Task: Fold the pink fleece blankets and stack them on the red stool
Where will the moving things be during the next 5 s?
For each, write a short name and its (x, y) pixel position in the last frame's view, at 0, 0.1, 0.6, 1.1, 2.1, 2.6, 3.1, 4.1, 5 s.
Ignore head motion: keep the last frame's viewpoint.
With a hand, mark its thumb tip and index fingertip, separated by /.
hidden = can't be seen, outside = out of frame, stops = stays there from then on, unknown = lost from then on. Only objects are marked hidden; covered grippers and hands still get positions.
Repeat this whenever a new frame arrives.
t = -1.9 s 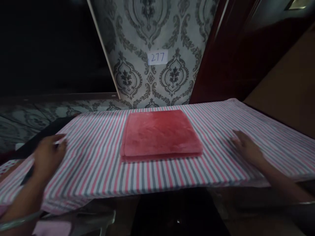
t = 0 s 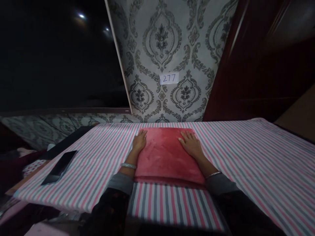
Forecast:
folded pink fleece blanket: (166, 153) (166, 153) (166, 153) (166, 153) (168, 153) (174, 152) (173, 176) (169, 176) (169, 176)
left hand: (145, 136)/(146, 131) (143, 136)/(146, 131) (166, 153)/(164, 142) (160, 154)/(159, 143) (131, 173)/(140, 159) (115, 112)/(116, 105) (144, 136)/(140, 141) (165, 154)/(163, 142) (141, 146)/(138, 139)
right hand: (179, 139)/(181, 132) (180, 138)/(181, 132) (167, 149)/(167, 140) (179, 152)/(178, 143) (209, 180)/(198, 162) (240, 109)/(235, 108) (200, 139)/(198, 140) (172, 153)/(173, 143) (193, 151)/(193, 141)

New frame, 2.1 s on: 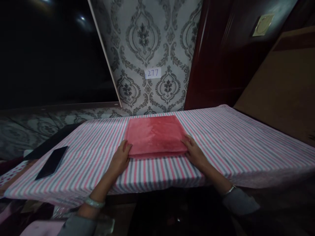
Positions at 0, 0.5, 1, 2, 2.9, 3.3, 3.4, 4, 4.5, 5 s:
folded pink fleece blanket: (156, 136) (158, 124) (161, 153) (159, 155) (159, 155) (160, 154) (160, 154) (160, 132) stops
left hand: (126, 157)/(132, 145) (109, 100)/(109, 95) (134, 125)/(131, 130) (154, 138)/(151, 129) (132, 135)/(129, 129) (130, 142)/(123, 140) (130, 141)/(124, 140) (131, 123)/(125, 119) (151, 138)/(146, 129) (147, 140)/(144, 131)
right hand: (188, 151)/(180, 140) (200, 93)/(197, 92) (180, 123)/(179, 124) (159, 136)/(160, 129) (176, 133)/(176, 126) (188, 136)/(186, 134) (187, 136)/(183, 135) (185, 119)/(186, 114) (165, 136)/(166, 127) (166, 138)/(167, 129)

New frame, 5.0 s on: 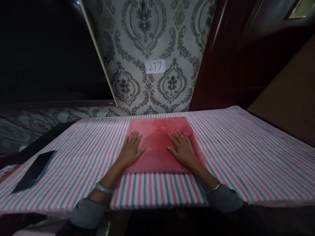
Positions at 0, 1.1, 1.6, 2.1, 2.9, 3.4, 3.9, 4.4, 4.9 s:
folded pink fleece blanket: (159, 142) (159, 142) (159, 142) (159, 142) (159, 142) (159, 144) (158, 118) (163, 154) (161, 155)
left hand: (145, 148)/(142, 136) (157, 163)/(153, 146) (136, 148)/(134, 136) (146, 129)/(143, 123) (135, 126)/(130, 122) (139, 125)/(136, 127) (123, 101)/(120, 95) (121, 178)/(126, 168) (146, 164)/(141, 148)
right hand: (168, 146)/(169, 135) (164, 160)/(163, 145) (183, 143)/(183, 133) (170, 127)/(171, 121) (179, 125)/(184, 122) unknown

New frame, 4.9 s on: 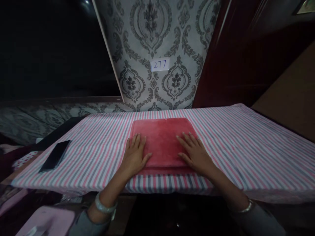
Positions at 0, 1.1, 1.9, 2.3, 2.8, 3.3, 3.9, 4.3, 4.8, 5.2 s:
left hand: (150, 153)/(145, 139) (132, 150)/(129, 158) (131, 157)/(129, 158) (150, 146)/(146, 132) (151, 149)/(146, 135) (168, 157)/(165, 144) (153, 154)/(148, 143) (142, 158)/(139, 148) (161, 152)/(160, 140) (167, 157)/(164, 144)
right hand: (178, 152)/(177, 138) (176, 151)/(173, 140) (171, 152)/(170, 141) (174, 136)/(176, 126) (175, 141)/(177, 131) (169, 151)/(168, 140) (169, 149)/(168, 139) (170, 150)/(169, 139) (177, 147)/(175, 136) (173, 152)/(172, 140)

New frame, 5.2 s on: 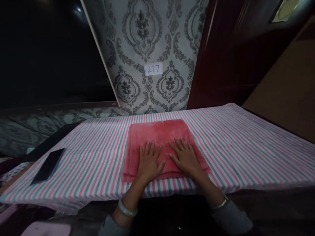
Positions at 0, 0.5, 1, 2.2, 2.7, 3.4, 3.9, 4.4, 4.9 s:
left hand: (165, 160)/(161, 146) (150, 135)/(149, 127) (148, 132)/(144, 127) (139, 150)/(135, 139) (141, 163)/(140, 149) (131, 177)/(127, 159) (122, 175)/(129, 166) (151, 172)/(151, 154) (163, 174)/(163, 158)
right hand: (170, 154)/(170, 142) (170, 131)/(169, 123) (165, 130)/(166, 124) (168, 133)/(168, 126) (173, 148)/(172, 138) (182, 152)/(178, 142) (190, 164)/(184, 151) (177, 167)/(173, 152) (169, 171)/(166, 157)

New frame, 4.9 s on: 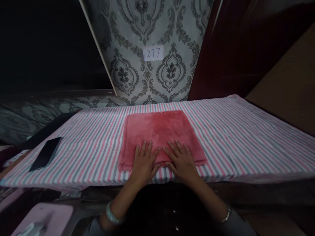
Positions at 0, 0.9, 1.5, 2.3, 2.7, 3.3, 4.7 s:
left hand: (159, 164)/(160, 148) (154, 165)/(158, 151) (163, 122)/(166, 117) (162, 120)/(165, 116) (150, 121)/(153, 117) (151, 121)/(154, 116) (145, 114)/(146, 113)
right hand: (165, 161)/(162, 148) (160, 141)/(161, 129) (160, 141)/(161, 130) (168, 155)/(164, 146) (147, 139)/(147, 128) (156, 179)/(150, 159) (153, 141)/(149, 130)

